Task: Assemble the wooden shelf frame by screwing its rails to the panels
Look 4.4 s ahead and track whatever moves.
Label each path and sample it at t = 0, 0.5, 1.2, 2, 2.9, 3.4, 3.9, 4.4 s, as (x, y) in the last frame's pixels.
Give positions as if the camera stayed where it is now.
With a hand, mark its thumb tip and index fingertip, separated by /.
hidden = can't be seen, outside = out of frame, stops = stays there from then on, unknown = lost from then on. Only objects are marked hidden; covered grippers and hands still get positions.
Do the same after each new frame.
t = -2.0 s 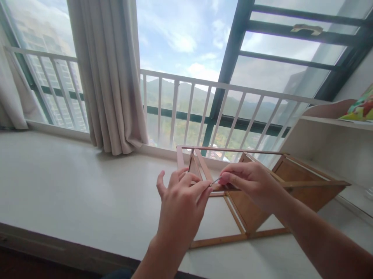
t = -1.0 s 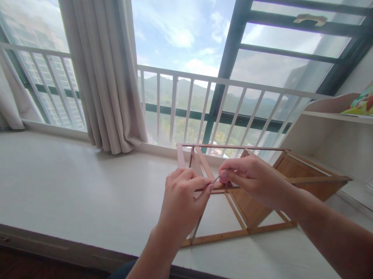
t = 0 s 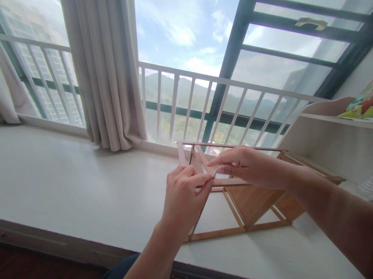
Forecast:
right hand: (213, 170)/(208, 172) (215, 164)/(219, 174) (221, 167)/(215, 175) (217, 171)/(218, 173) (209, 170)/(211, 168) (211, 168)/(211, 172) (213, 173)/(217, 177) (212, 177)/(209, 175)

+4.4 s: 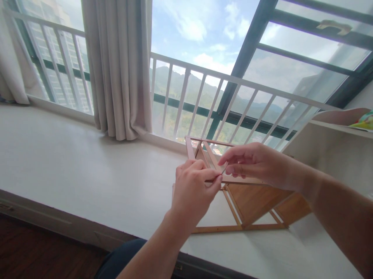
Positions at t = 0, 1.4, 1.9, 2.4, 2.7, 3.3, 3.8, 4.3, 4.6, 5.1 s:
small metal hex key: (224, 168) (234, 166) (233, 164) (227, 170) (226, 168) (225, 169) (222, 171) stops
right hand: (224, 170)/(220, 169) (240, 166)/(227, 173) (237, 166)/(227, 170) (230, 165)/(232, 169) (230, 166)/(221, 159) (227, 165)/(221, 164) (220, 167)/(226, 163) (232, 168)/(221, 170) (219, 168)/(224, 169) (226, 169)/(225, 171)

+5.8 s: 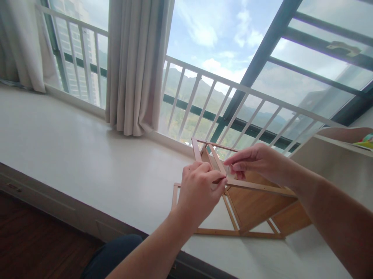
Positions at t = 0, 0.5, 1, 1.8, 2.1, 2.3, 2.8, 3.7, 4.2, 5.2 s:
small metal hex key: (227, 172) (228, 173) (224, 179) (223, 176) (230, 172) (231, 173) (230, 173) (227, 172) (230, 170) (229, 175)
right hand: (232, 166)/(224, 166) (229, 170)/(228, 173) (222, 177)/(219, 177) (226, 176)/(222, 182) (232, 169)/(232, 167) (232, 170)/(230, 170) (232, 172)/(228, 171) (228, 171)/(227, 159) (231, 168)/(234, 170) (231, 171)/(229, 175)

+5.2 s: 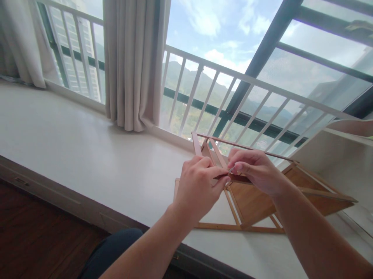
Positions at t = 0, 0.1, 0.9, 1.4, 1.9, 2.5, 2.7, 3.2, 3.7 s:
right hand: (233, 166)/(231, 170) (233, 165)/(231, 168) (228, 160)/(220, 156) (233, 160)/(230, 163) (232, 160)/(232, 164) (230, 162)/(230, 161) (230, 161)/(227, 162) (229, 162)/(233, 169) (236, 155)/(236, 163)

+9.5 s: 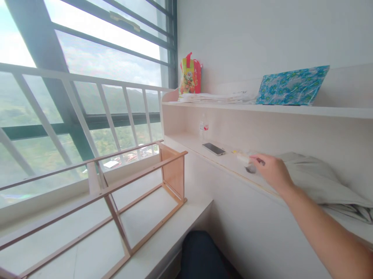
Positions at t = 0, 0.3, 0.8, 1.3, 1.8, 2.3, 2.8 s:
small metal hex key: hidden hidden (116, 241) (109, 187) (106, 192) (105, 196) (102, 197)
small plastic bag of screws: (251, 167) (252, 177) hidden hidden hidden hidden hidden
right hand: (252, 163)/(248, 163) outside (124, 238)/(116, 241) (98, 192)/(98, 199) (97, 196)/(94, 204) (91, 208)/(94, 211) (87, 210)/(87, 215)

